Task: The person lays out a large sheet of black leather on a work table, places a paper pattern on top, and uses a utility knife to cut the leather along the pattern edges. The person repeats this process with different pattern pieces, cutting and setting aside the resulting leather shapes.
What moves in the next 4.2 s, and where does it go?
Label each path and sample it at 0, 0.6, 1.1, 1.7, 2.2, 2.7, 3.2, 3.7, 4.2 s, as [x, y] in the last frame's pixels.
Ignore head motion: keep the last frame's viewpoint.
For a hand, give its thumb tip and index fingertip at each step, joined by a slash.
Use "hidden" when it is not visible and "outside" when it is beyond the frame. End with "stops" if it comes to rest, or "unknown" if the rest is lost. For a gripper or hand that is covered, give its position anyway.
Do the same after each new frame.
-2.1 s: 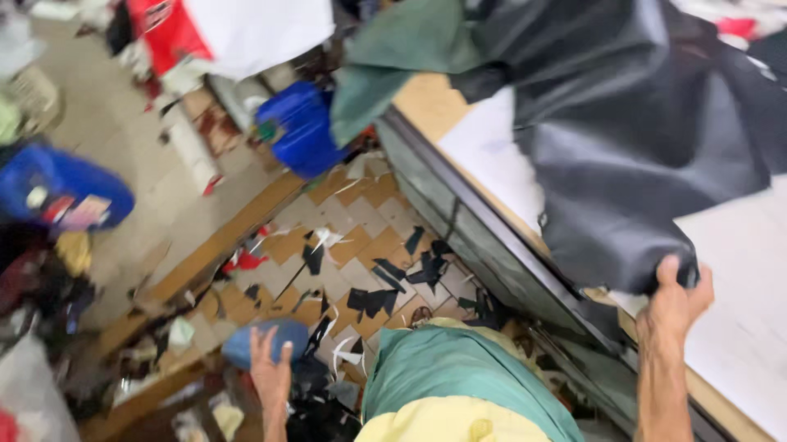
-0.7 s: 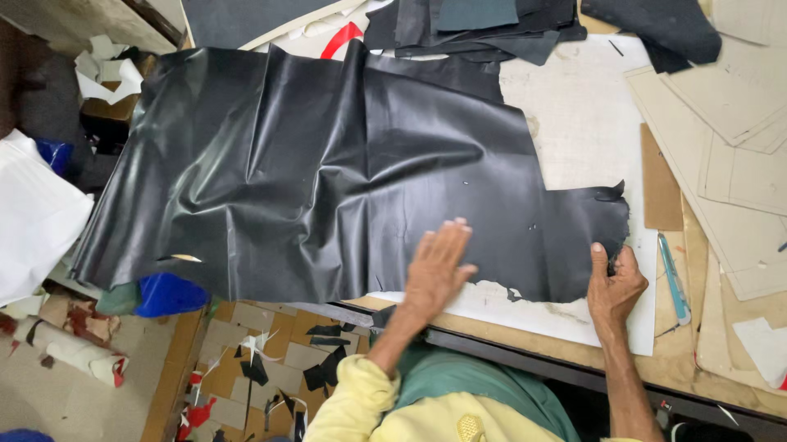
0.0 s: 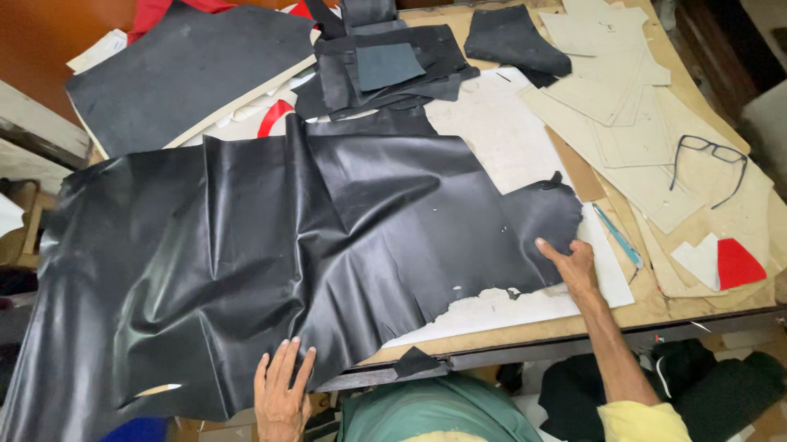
large black leather sheet: [283, 258] [301, 303] [296, 299] [298, 293] [305, 289] [305, 288] [301, 287] [306, 280] [338, 261]
left hand: [299, 389]/[307, 349] [320, 441]/[324, 420] outside/[331, 424] outside/[329, 431] [315, 334]/[297, 310] [531, 313]/[525, 267] [276, 208]/[264, 178] [289, 184]/[278, 176] [279, 186]/[262, 192]
right hand: [540, 242]/[552, 251] [622, 347]/[638, 356] [521, 272]/[544, 263] [529, 281]/[548, 288] [545, 276]/[564, 284] [554, 273]/[563, 281] [554, 263]/[572, 262] [531, 227]/[550, 227] [536, 214]/[546, 221]

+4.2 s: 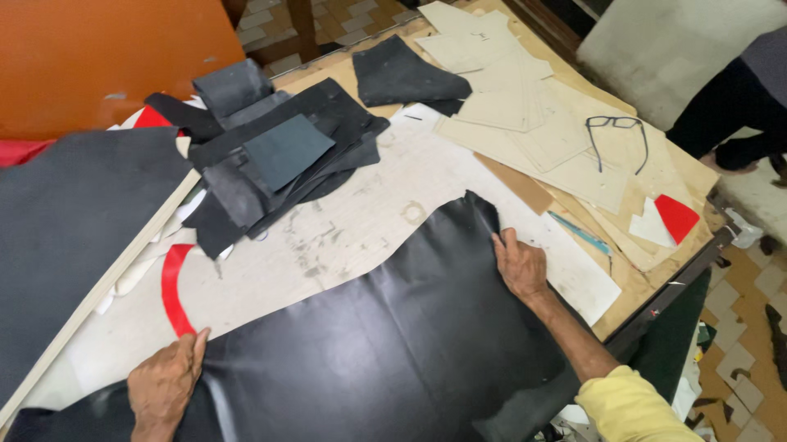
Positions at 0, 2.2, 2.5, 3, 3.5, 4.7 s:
large black leather sheet: [320, 387] [290, 438] stops
cream paper pattern with diamond hole: [551, 135] [620, 187] [500, 293] [388, 319] [393, 307] [415, 315]
left hand: [205, 335]/[186, 354] [548, 324]/[510, 289] [429, 381]/[407, 366] [329, 388]/[281, 378] [309, 390]/[267, 388] [394, 349]/[368, 342]
right hand: [493, 238]/[506, 242] [651, 207]/[654, 173] [503, 349]/[487, 341] [498, 304]/[494, 288] [520, 294]/[535, 269] [513, 306]/[491, 279]

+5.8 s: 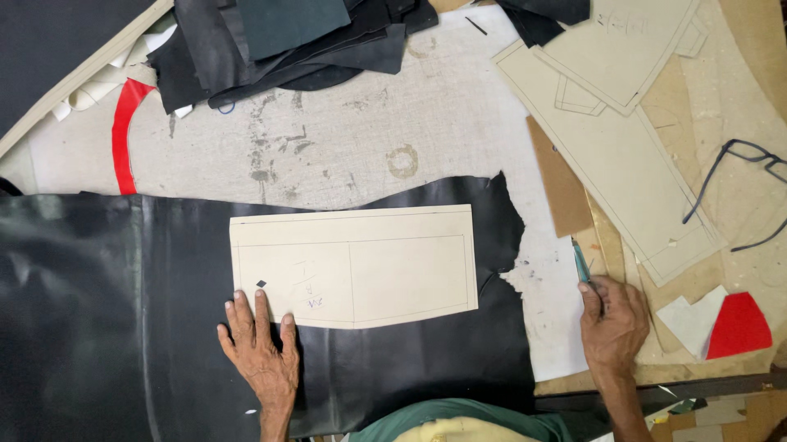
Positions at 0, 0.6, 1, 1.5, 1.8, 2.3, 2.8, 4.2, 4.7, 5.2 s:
teal utility knife: [584, 273] [588, 263] [514, 197] [400, 195] [403, 201] [543, 200] [650, 226] [492, 354] [562, 332] [536, 201]
left hand: [289, 317]/[258, 295] [291, 317]/[257, 296] [382, 272]/[362, 245] [402, 260]/[381, 231] [402, 262]/[390, 237] [399, 262]/[388, 231] [404, 254]/[390, 223] [449, 304]/[456, 247] [442, 288]/[452, 236] [437, 266]/[434, 218]
right hand: [584, 289]/[597, 282] [595, 280]/[604, 278] [517, 207]/[514, 189] [381, 202]/[359, 194] [382, 217]/[361, 199] [512, 203]/[490, 191] [675, 197]/[677, 187] [481, 327]/[482, 304] [554, 337]/[516, 312] [514, 212]/[536, 188]

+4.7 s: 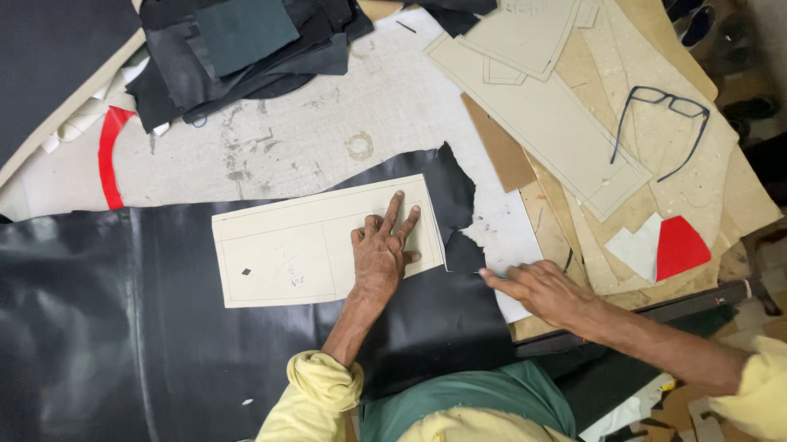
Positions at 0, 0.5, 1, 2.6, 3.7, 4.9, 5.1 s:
teal utility knife: [529, 282] [477, 161] [472, 105] [445, 180] [444, 185] [235, 237] [242, 238]
jagged black leather offcut with green back: [457, 203] [457, 203] [440, 127] [150, 390] hidden hidden hidden
left hand: [416, 261]/[416, 211] [409, 244]/[399, 198] [391, 232]/[375, 200] [381, 272]/[352, 241] unknown
right hand: [524, 291]/[487, 273] [462, 176]/[478, 153] [435, 114]/[448, 126] [431, 195]/[430, 176] [435, 195]/[438, 190] [262, 265]/[238, 281] [266, 276]/[245, 284]

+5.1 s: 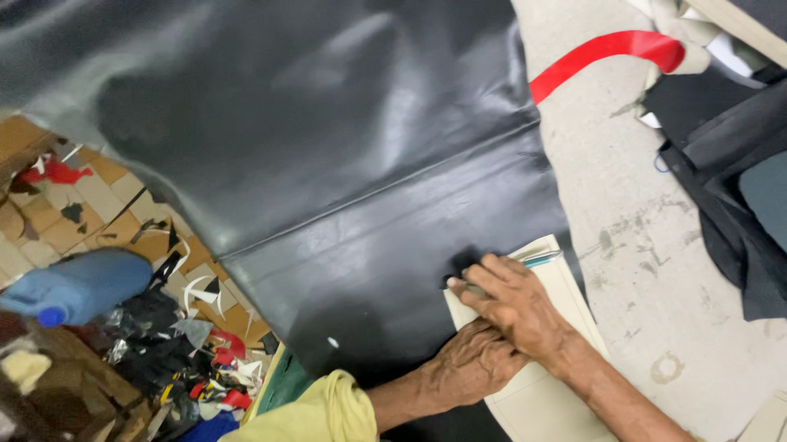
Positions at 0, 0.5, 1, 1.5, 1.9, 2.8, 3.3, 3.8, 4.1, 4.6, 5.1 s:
teal utility knife: [514, 266] [607, 219] [578, 274] [585, 298] [589, 342] [584, 246] outside [452, 347] [448, 344] [446, 361] outside
small black leather sliver: hidden hidden hidden hidden [538, 253] [564, 225] hidden hidden hidden hidden hidden
left hand: [524, 357]/[534, 347] [519, 364]/[528, 338] [522, 365]/[536, 333] [518, 364]/[530, 335] [511, 356]/[526, 329] [529, 339]/[549, 317] [509, 309]/[522, 305] [470, 293]/[517, 306] [472, 296]/[518, 312] [491, 298]/[525, 313] [479, 285]/[542, 304]
right hand: [474, 308]/[455, 281] [559, 259]/[543, 235] [563, 262]/[559, 259] [549, 273]/[552, 245] [559, 322]/[562, 294] [565, 252]/[585, 245] outside [444, 338]/[458, 297] [428, 340]/[448, 295] [424, 354]/[440, 310] outside/[547, 439]

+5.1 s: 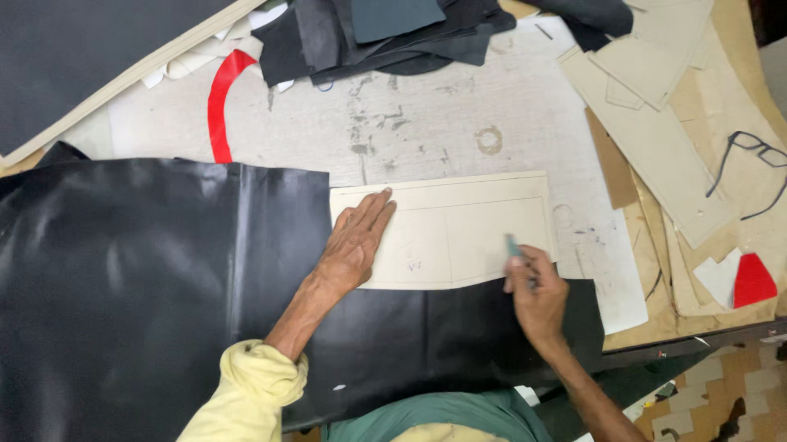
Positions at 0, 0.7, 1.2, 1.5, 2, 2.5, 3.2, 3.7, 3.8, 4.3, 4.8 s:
teal utility knife: [516, 255] [559, 281] [558, 278] [562, 272] [402, 298] [389, 295] [480, 297] [525, 288] [545, 279] [604, 222] [633, 219]
left hand: [361, 246]/[394, 206] [354, 253]/[387, 204] [351, 252]/[382, 203] [360, 248]/[379, 215] [371, 260]/[395, 211] [384, 254]/[413, 211] [369, 243]/[397, 219] [345, 258]/[386, 224] [342, 259]/[385, 225] [349, 254]/[335, 220] [322, 240]/[308, 235]
right hand: [506, 265]/[509, 250] [532, 281]/[539, 283] [531, 279]/[539, 280] [545, 275]/[549, 261] [399, 297]/[370, 278] [388, 300]/[352, 273] [480, 308]/[440, 281] [523, 303]/[481, 281] [548, 296]/[506, 274] [594, 252]/[601, 230] [518, 255]/[534, 226]

